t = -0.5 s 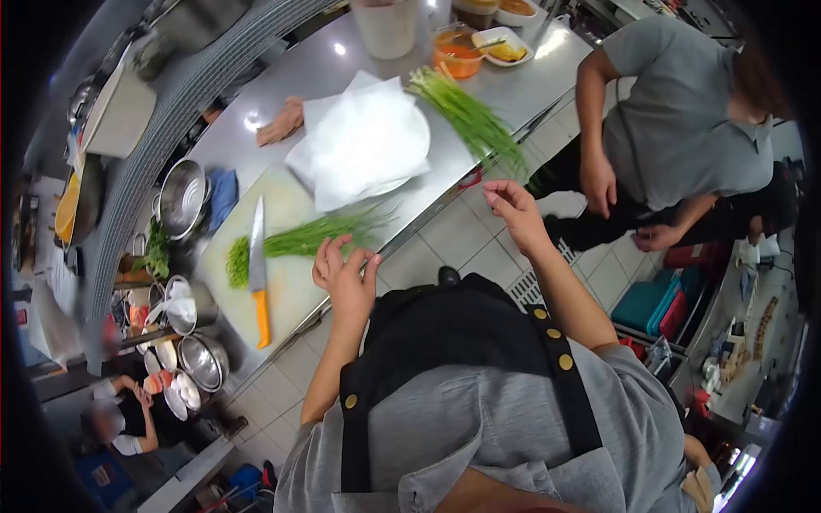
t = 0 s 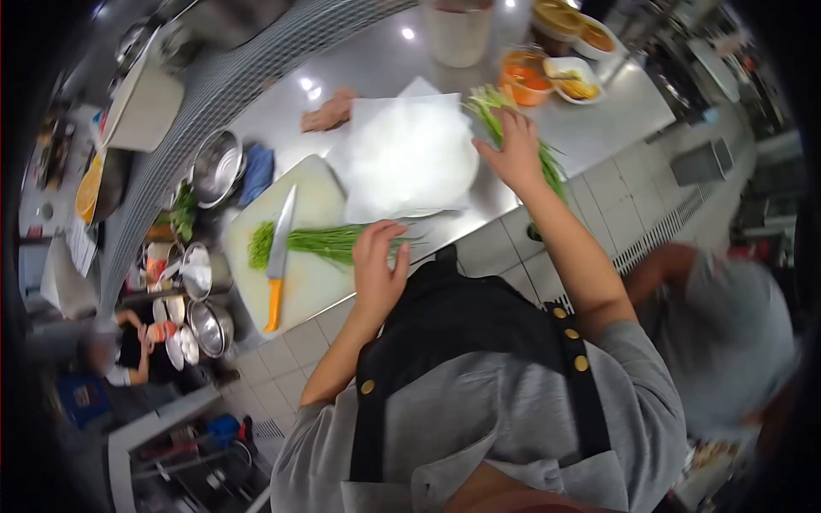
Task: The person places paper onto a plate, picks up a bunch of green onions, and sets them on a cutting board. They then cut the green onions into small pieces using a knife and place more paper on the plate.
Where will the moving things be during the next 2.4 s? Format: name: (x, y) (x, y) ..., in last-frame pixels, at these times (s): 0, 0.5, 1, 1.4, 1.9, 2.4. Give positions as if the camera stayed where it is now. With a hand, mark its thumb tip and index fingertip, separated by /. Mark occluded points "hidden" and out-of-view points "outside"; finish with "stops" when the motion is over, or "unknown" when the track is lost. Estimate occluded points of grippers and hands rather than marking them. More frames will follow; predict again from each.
left hand: (402, 245)/(399, 230) (417, 213)/(413, 204) (306, 263)/(299, 268) (368, 256)/(339, 267) (424, 216)/(417, 204) (428, 194)/(410, 185)
right hand: (478, 145)/(496, 115) (429, 176)/(410, 153) (452, 173)/(428, 154) (464, 165)/(443, 144) (425, 157)/(410, 146) (442, 153)/(419, 123)

